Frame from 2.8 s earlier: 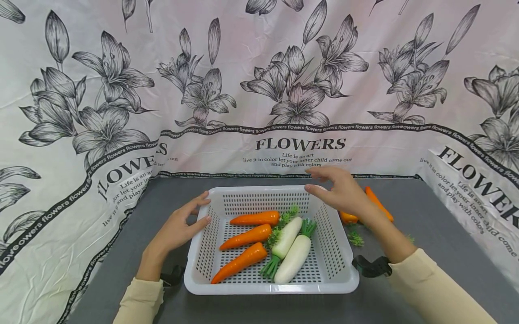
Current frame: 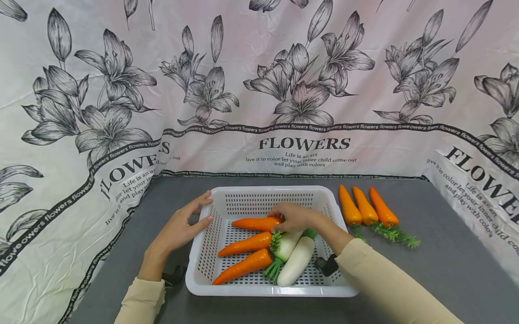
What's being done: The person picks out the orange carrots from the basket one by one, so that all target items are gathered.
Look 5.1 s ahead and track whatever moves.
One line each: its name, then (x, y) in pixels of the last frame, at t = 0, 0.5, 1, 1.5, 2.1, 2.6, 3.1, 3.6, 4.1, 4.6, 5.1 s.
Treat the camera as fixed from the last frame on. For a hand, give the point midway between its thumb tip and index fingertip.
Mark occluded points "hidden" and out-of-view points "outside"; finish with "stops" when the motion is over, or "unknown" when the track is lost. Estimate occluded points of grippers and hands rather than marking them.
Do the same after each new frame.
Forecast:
orange carrot: (259, 224) (258, 222) (256, 220) (255, 206) (252, 196) (269, 187) (305, 179) (337, 178) (370, 179) (393, 188) (399, 200)
right hand: (274, 224) (269, 222) (268, 220) (266, 208) (266, 198) (282, 189) (317, 180) (347, 180) (378, 183) (398, 190) (406, 203)

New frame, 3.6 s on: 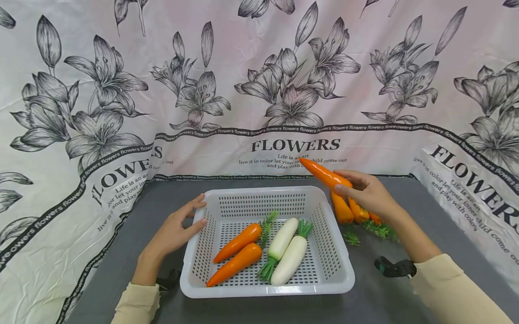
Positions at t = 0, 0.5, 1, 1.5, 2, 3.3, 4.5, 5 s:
orange carrot: (328, 177) (359, 178) (382, 186) (388, 198) (385, 203) stops
right hand: (337, 179) (367, 182) (386, 188) (394, 200) (392, 207) (391, 204) (382, 178) (338, 169)

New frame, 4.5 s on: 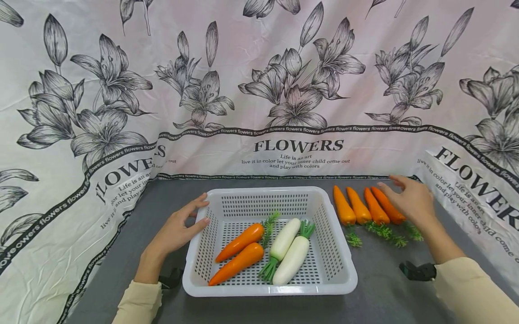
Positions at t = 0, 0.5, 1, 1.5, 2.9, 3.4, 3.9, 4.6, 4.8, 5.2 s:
orange carrot: (242, 241) (242, 241) (242, 241) (242, 241) (242, 241) (242, 242) (243, 240) (247, 228) (247, 224) (246, 215)
right hand: (386, 179) (341, 170) (305, 176) (274, 191) (255, 229) (255, 232) (257, 234) (259, 226) (258, 222) (259, 213)

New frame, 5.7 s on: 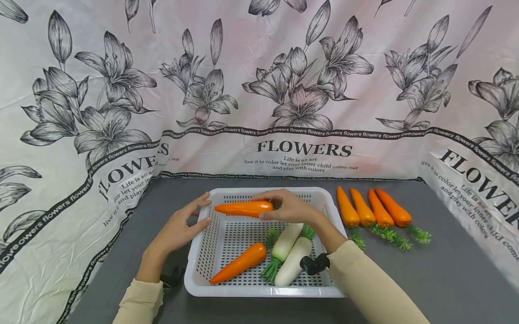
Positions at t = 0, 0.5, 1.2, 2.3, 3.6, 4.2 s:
orange carrot: (246, 209) (244, 208) (253, 191) (349, 174) (409, 199) (405, 203)
right hand: (259, 209) (258, 206) (266, 190) (358, 177) (416, 199) (416, 206)

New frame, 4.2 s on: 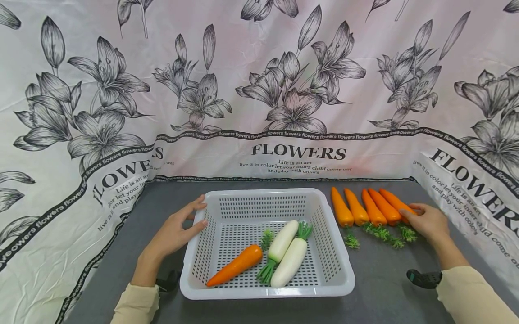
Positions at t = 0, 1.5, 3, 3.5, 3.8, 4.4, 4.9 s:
right hand: (409, 207) (414, 206) (324, 177) (294, 188) (276, 197) (253, 228) (249, 241)

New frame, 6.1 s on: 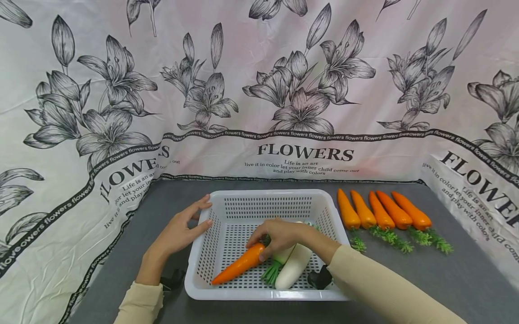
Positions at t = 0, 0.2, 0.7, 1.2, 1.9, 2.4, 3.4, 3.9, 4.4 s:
orange carrot: (242, 264) (243, 257) (243, 255) (244, 253) (250, 247) (263, 224) (331, 191) (378, 181) (420, 188)
right hand: (258, 252) (260, 248) (259, 247) (259, 246) (265, 240) (278, 221) (345, 193) (389, 187) (428, 192)

